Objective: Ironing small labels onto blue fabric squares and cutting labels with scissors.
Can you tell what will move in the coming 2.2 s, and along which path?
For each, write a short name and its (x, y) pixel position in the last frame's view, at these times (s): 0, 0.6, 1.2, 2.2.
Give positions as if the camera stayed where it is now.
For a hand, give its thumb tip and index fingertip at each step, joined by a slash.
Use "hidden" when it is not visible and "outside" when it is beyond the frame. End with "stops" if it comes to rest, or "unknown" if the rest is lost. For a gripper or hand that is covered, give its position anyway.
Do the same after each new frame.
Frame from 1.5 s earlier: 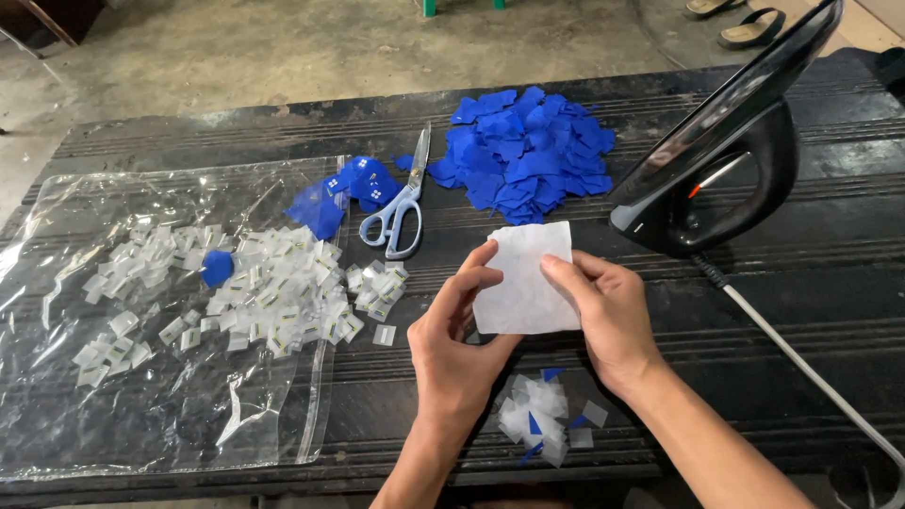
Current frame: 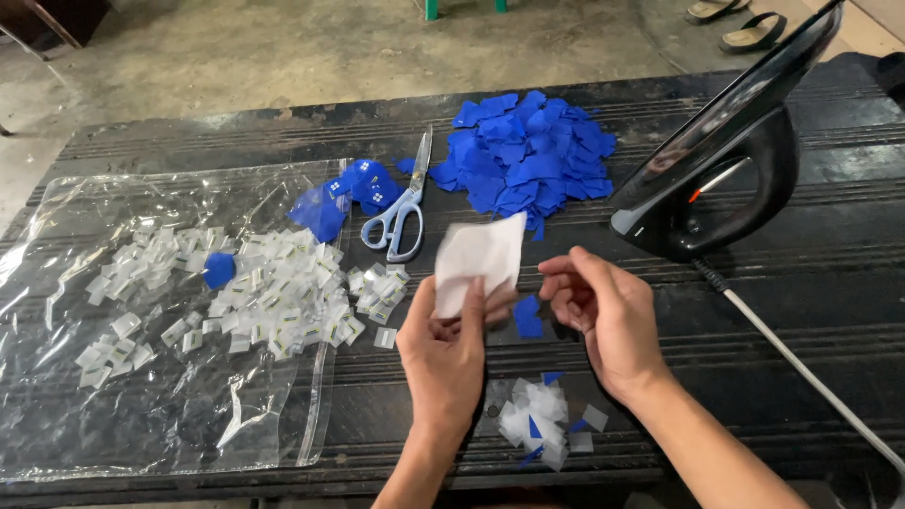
left hand: (484, 288)/(485, 282) (475, 283)/(462, 260) (463, 285)/(454, 260) (445, 279)/(464, 266)
right hand: (576, 253)/(540, 272) (535, 283)/(539, 306) (541, 272)/(538, 282) (502, 292)/(491, 267)

